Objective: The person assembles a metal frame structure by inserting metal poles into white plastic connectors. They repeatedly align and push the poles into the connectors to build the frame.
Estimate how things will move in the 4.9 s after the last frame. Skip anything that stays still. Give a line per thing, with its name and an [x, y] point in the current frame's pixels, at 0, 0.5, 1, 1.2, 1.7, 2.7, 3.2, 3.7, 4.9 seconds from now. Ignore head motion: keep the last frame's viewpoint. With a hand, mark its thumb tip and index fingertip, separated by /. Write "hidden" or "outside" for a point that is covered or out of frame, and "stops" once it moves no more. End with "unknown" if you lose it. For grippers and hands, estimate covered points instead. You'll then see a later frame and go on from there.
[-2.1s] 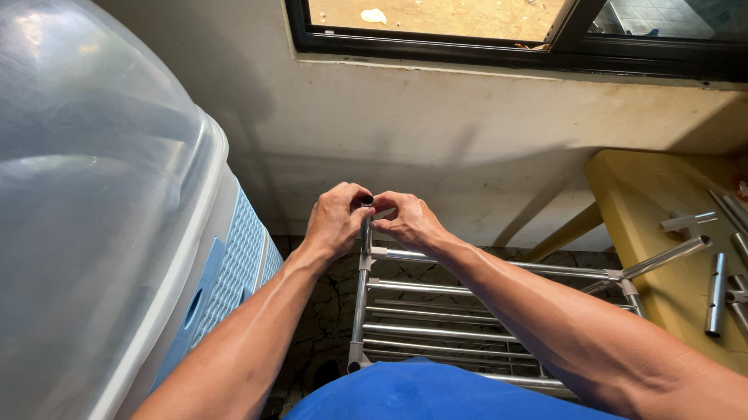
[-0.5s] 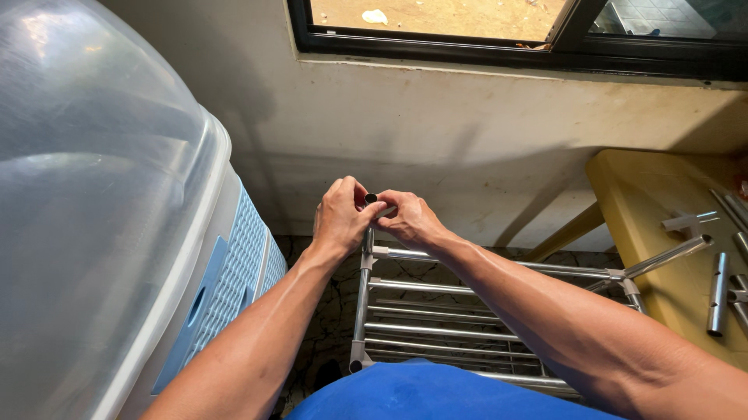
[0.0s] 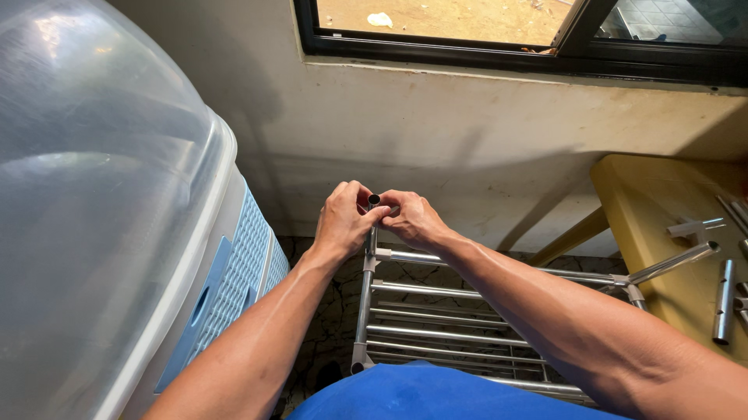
left hand: [384, 209]/[368, 200] [387, 211]/[370, 201] [386, 210]/[368, 194] [384, 204]/[371, 194] [386, 200]/[375, 190] [386, 201]/[380, 190] [388, 203]/[388, 191] [387, 205]/[374, 197] [382, 205]/[377, 198]

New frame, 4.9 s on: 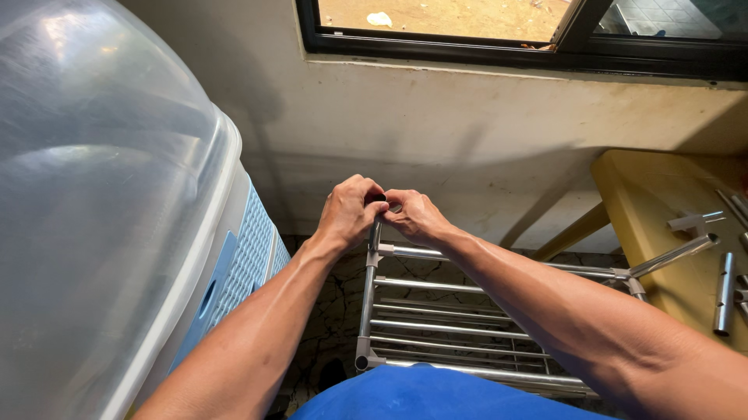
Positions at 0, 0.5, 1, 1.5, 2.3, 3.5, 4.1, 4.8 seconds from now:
short shiny metal pole: [375, 226] [377, 228] [375, 228] [377, 227] [376, 229] [377, 232] [376, 255] [363, 326]
left hand: [385, 204]/[380, 197] [389, 204]/[371, 201] [390, 207]/[372, 199] [385, 207]/[386, 197] [391, 207]/[387, 192] [389, 212]/[384, 201] [344, 277]/[348, 269] [358, 344]/[357, 331]
right hand: [375, 211]/[379, 210] [379, 211]/[387, 217] [380, 211]/[385, 217] [374, 213]/[376, 207] [382, 214]/[382, 213] [382, 216]/[381, 212] [375, 238]/[384, 242] [365, 317]/[364, 297]

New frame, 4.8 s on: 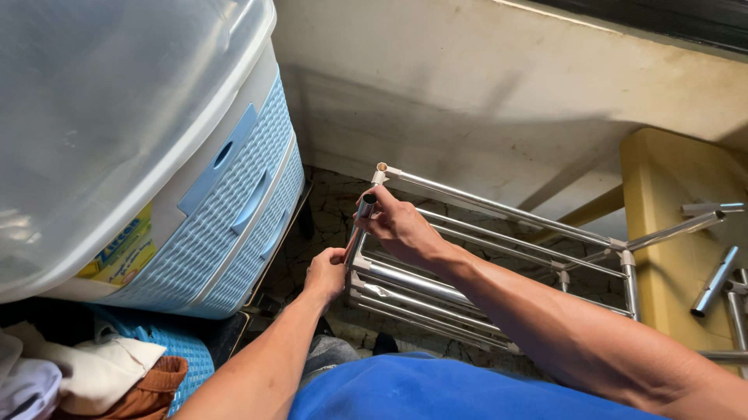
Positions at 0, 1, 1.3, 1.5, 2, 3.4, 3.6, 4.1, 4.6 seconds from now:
short shiny metal pole: [358, 231] [346, 241] [347, 242] [348, 243] [347, 244] [344, 241] [347, 240] [350, 237] [356, 235]
right hand: [361, 222]/[365, 206] [344, 245]/[347, 221] [343, 243]/[338, 224] [343, 252]/[336, 222] [343, 247]/[345, 222] [345, 244]/[331, 216] [345, 243]/[343, 217] [349, 234]/[347, 216] [352, 235]/[350, 208]

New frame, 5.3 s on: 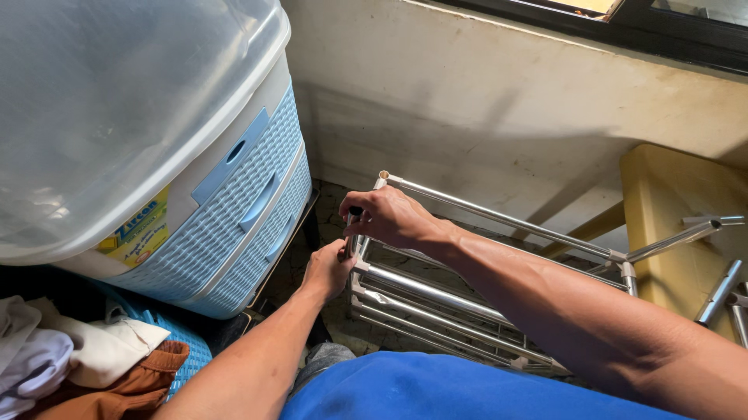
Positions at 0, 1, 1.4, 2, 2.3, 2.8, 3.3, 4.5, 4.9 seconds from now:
right hand: [349, 233]/[348, 217] [340, 242]/[344, 221] [341, 244]/[330, 221] [341, 240]/[335, 223] [334, 246]/[334, 218] [333, 247]/[334, 219] [333, 242]/[341, 221] [332, 239]/[348, 222] [338, 241]/[336, 222]

